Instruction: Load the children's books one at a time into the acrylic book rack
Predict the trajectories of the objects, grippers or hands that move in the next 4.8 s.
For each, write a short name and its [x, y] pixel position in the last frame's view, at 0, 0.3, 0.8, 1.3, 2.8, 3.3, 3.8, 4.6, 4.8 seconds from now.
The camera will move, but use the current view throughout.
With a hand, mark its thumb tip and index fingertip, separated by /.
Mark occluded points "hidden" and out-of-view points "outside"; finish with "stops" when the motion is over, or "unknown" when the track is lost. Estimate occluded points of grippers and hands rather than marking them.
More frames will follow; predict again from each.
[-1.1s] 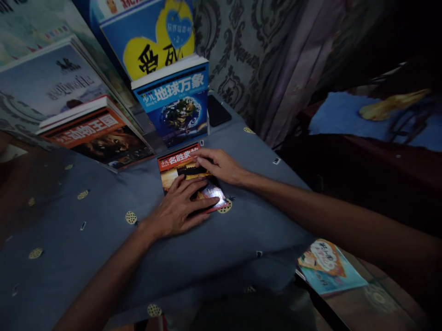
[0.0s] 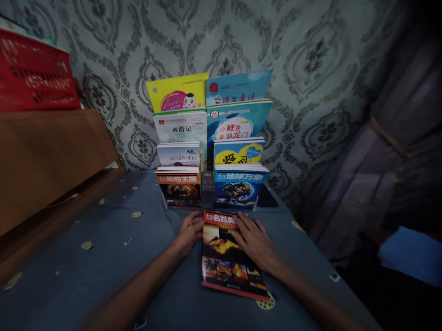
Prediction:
red children's book with sunset cover (名胜典故): [229, 250] [231, 249] [225, 252] [225, 251] [179, 190] [180, 190] stops
left hand: [207, 220]/[204, 213] [211, 224]/[213, 220] [185, 200]/[186, 196] [171, 194]/[162, 175] [158, 191]/[161, 180] [169, 195]/[169, 190] [165, 190]/[162, 184] [163, 193]/[166, 195] [164, 189]/[162, 181]
right hand: [232, 231]/[231, 218] [233, 229]/[235, 213] [235, 228]/[228, 225] [235, 227]/[226, 225] [199, 187]/[186, 180] [198, 189]/[190, 182] [195, 183]/[192, 182] [195, 186]/[192, 185] [196, 187]/[194, 185]

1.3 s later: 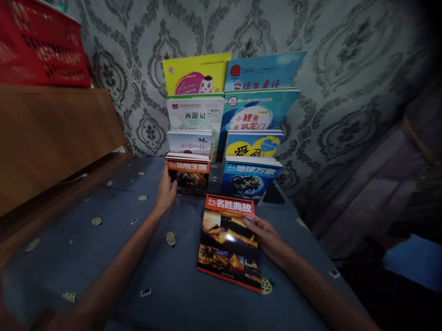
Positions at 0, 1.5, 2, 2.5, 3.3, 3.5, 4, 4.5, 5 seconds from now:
red children's book with sunset cover (名胜典故): [229, 239] [188, 178] stops
left hand: [179, 181]/[171, 162] [166, 177]/[169, 167] [176, 182]/[176, 177] [173, 176]/[171, 170] [170, 180]/[173, 181] [172, 176]/[171, 167] [174, 164]/[178, 150] [176, 168]/[169, 150] [175, 174]/[170, 158]
right hand: [242, 218]/[232, 215] [209, 176]/[196, 168] [207, 178]/[199, 171] [204, 172]/[201, 170] [203, 175]/[200, 174] [204, 176]/[202, 174] [206, 177]/[205, 178] [205, 179]/[206, 167] [202, 181]/[205, 165]

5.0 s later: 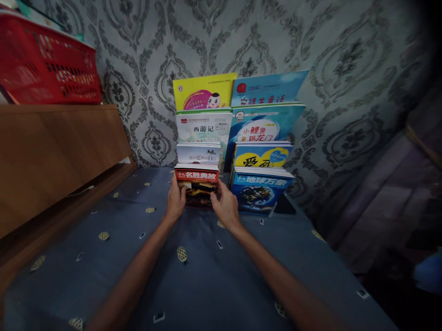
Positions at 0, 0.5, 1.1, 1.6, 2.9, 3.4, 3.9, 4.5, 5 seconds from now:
left hand: [183, 186]/[178, 170] [182, 183]/[179, 168] [175, 161]/[182, 170] [177, 162]/[180, 167] [175, 159]/[182, 157] [176, 159]/[183, 158] [176, 159]/[183, 158] [180, 177]/[182, 177] [178, 183]/[183, 184]
right hand: [211, 192]/[213, 177] [210, 197]/[214, 181] [209, 195]/[212, 182] [207, 183]/[210, 179] [214, 166]/[218, 157] [214, 166]/[217, 156] [214, 166]/[218, 157] [209, 189]/[216, 175] [209, 196]/[213, 184]

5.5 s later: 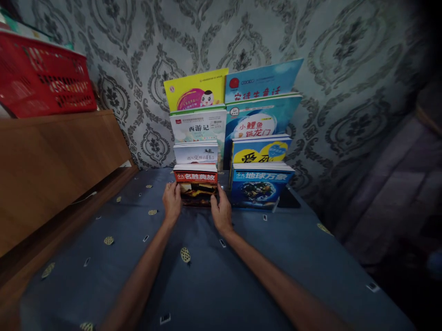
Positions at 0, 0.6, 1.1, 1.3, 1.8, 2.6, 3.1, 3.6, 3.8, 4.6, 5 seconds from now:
left hand: [177, 184]/[183, 185] [180, 182]/[181, 179] [181, 183]/[179, 178] [180, 181]/[180, 177] [180, 181]/[182, 177] [180, 181]/[184, 180] [180, 181]/[183, 180] [183, 180]/[183, 177] [183, 180]/[183, 177] [160, 167]/[168, 165] [162, 161]/[173, 158]
right hand: [213, 196]/[214, 183] [213, 181]/[213, 172] [207, 178]/[214, 171] [208, 177]/[214, 174] [210, 175]/[211, 177] [209, 175]/[211, 176] [208, 184]/[215, 171] [206, 205]/[212, 186] [208, 205]/[213, 185] [206, 181]/[217, 168] [203, 170]/[216, 160]

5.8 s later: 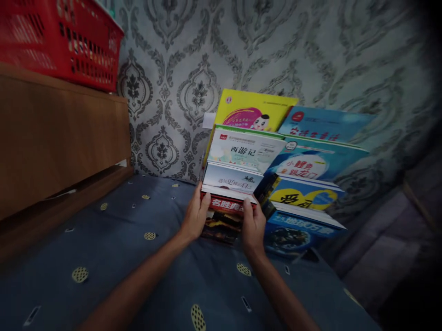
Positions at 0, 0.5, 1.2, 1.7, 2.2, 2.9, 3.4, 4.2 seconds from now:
left hand: [207, 191]/[206, 181] [210, 173]/[205, 163] [211, 167]/[209, 157] [209, 166]/[209, 158] [210, 157]/[207, 172] [209, 161]/[206, 164] [207, 194]/[208, 184] [201, 191]/[205, 185]
right hand: [247, 198]/[243, 190] [253, 193]/[250, 180] [257, 186]/[255, 170] [258, 182]/[258, 164] [258, 177]/[249, 164] [257, 177]/[245, 165] [269, 186]/[260, 166] [252, 215]/[242, 193]

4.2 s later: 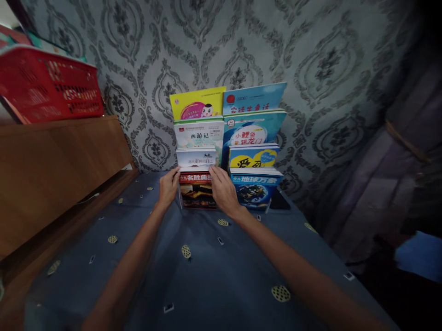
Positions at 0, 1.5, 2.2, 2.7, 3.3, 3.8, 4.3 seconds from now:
left hand: [178, 173]/[182, 168] [181, 139]/[178, 127] [177, 140]/[179, 131] [177, 140]/[181, 132] [179, 137]/[175, 119] [189, 132]/[194, 118] [194, 129]/[197, 114]
right hand: [214, 181]/[206, 168] [220, 146]/[221, 132] [219, 147]/[214, 136] [218, 148]/[216, 135] [217, 147]/[215, 135] [214, 139]/[209, 122] [233, 117]/[225, 102]

